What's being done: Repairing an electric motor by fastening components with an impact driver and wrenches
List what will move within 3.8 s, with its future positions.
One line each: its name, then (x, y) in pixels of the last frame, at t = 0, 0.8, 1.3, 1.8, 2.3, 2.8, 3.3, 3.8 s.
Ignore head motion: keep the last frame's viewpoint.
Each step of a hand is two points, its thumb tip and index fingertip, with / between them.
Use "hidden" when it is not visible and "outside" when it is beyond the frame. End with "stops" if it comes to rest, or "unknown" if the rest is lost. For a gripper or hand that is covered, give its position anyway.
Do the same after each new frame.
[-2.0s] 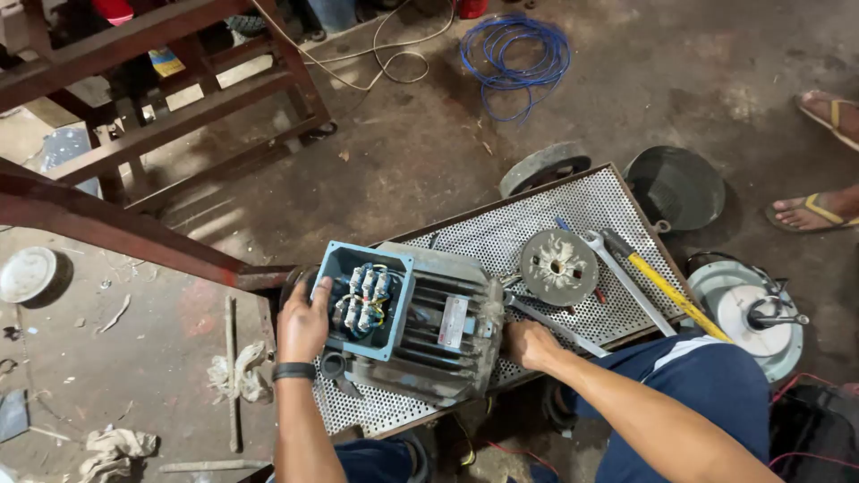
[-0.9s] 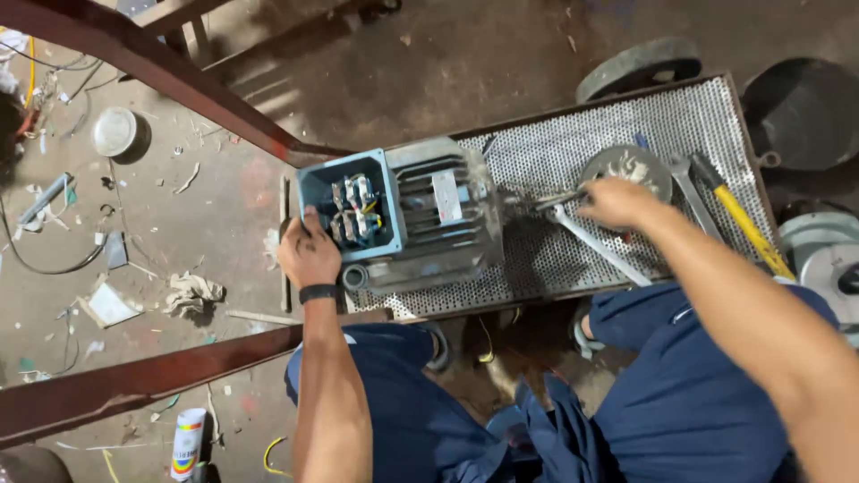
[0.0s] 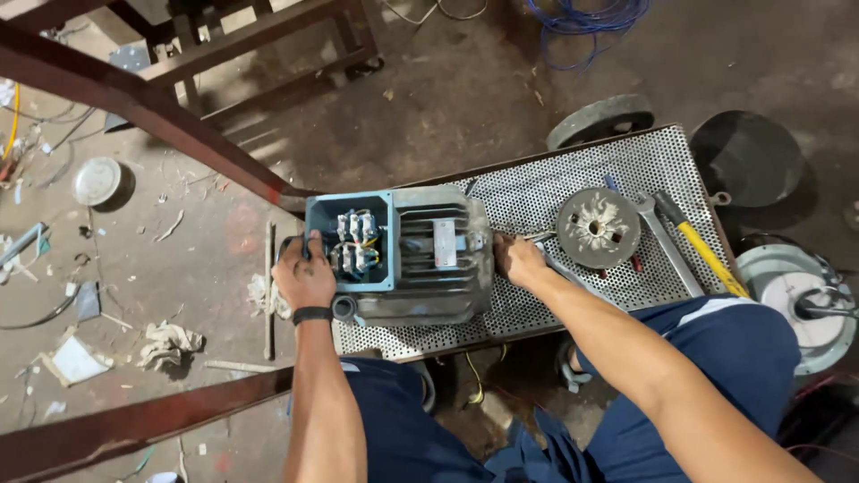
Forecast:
small dirty grey rag: hidden outside (752, 146) (630, 189) (523, 226) (519, 221) (519, 221) (514, 227)
left hand: (313, 234)/(314, 252) (375, 249)/(375, 244) (494, 324)/(481, 317) (492, 317)/(483, 308) (495, 314)/(491, 301) stops
right hand: (492, 240)/(497, 252) outside outside outside (511, 228)/(510, 224) (508, 236)/(506, 225) (504, 240)/(503, 227) (510, 231)/(501, 227)

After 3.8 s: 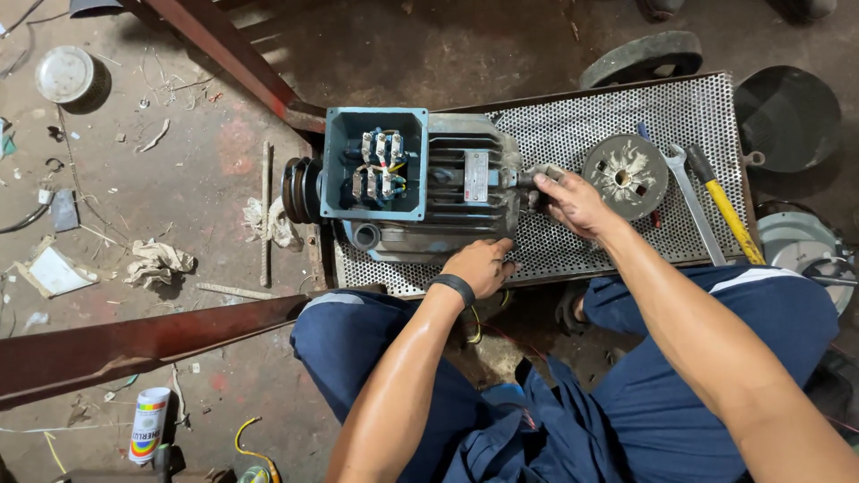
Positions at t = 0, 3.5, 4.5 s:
left hand: (510, 266)/(507, 254) (525, 253)/(513, 246) (546, 324)/(548, 287)
right hand: (541, 179)/(530, 175) outside (627, 312)/(633, 239)

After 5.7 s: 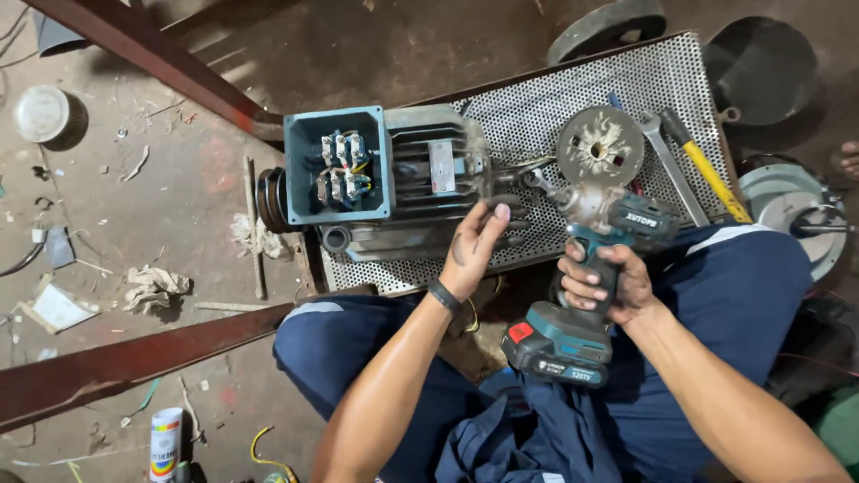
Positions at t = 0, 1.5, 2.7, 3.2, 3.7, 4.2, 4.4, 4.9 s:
teal and black cordless impact driver: (593, 275) (580, 278) (545, 275) (542, 266) (544, 264) (542, 270) (537, 248) (550, 241)
left hand: (505, 212)/(510, 204) (464, 189)/(493, 182) (547, 282)/(558, 221) (548, 278)/(563, 224) (548, 281)/(567, 223) (553, 287)/(565, 227) (570, 289)/(573, 223) (585, 282)/(591, 218)
right hand: (609, 252)/(581, 252) (591, 260)/(559, 259) (536, 267)/(527, 272) (539, 274)/(527, 272) (535, 259)/(538, 281) (545, 280)/(517, 270) (528, 271)/(520, 271) (552, 272)/(534, 258)

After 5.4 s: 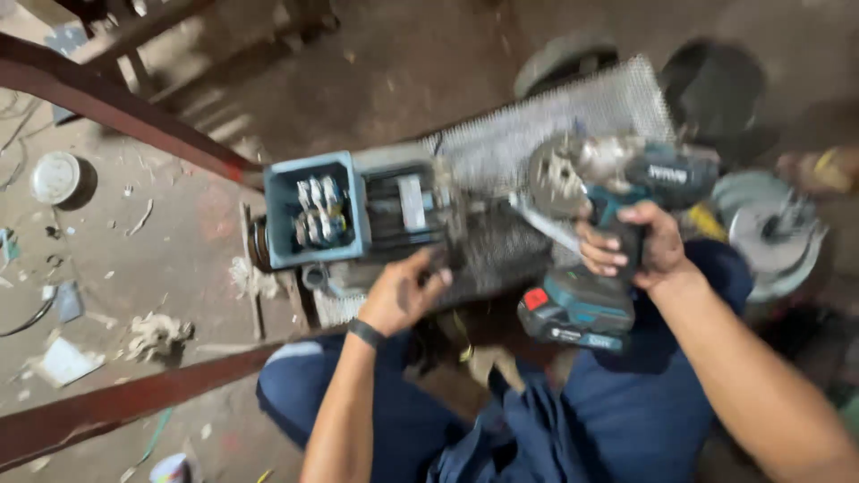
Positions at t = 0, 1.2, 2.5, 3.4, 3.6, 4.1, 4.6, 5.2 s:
teal and black cordless impact driver: (617, 239) (591, 265) (582, 257) (593, 265) (591, 268) (590, 259) stops
left hand: (443, 280)/(439, 258) (477, 302)/(475, 281) (466, 292)/(466, 271) (474, 299)/(471, 275) (474, 299)/(470, 277) (473, 296)/(469, 274) stops
right hand: (632, 215)/(589, 215) (574, 236)/(567, 241) (563, 230)/(566, 233) (567, 233)/(572, 241) (568, 235)/(573, 243) (570, 235)/(578, 247) (569, 232)/(585, 238) (567, 230)/(584, 236)

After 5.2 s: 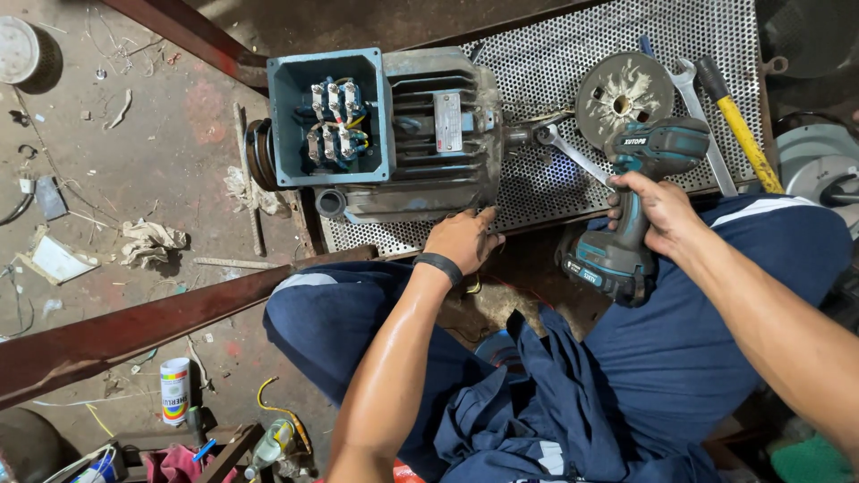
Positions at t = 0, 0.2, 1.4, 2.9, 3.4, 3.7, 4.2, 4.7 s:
right hand: (611, 176)/(627, 184) (611, 176)/(629, 184) (610, 183)/(621, 188) (613, 196)/(610, 201) (620, 190)/(618, 193) stops

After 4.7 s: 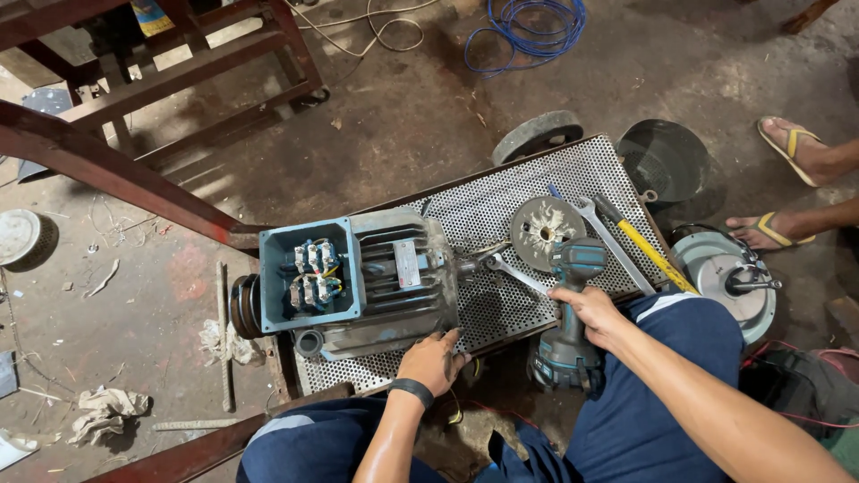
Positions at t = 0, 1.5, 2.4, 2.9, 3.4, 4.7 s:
teal and black cordless impact driver: (572, 313) (574, 309) (582, 300) (582, 297) (585, 297) (575, 314)
right hand: (554, 295)/(554, 299) (556, 288)/(556, 292) (568, 286)/(559, 285) (581, 278)/(571, 285) (562, 280)/(578, 283) (555, 290)/(558, 298)

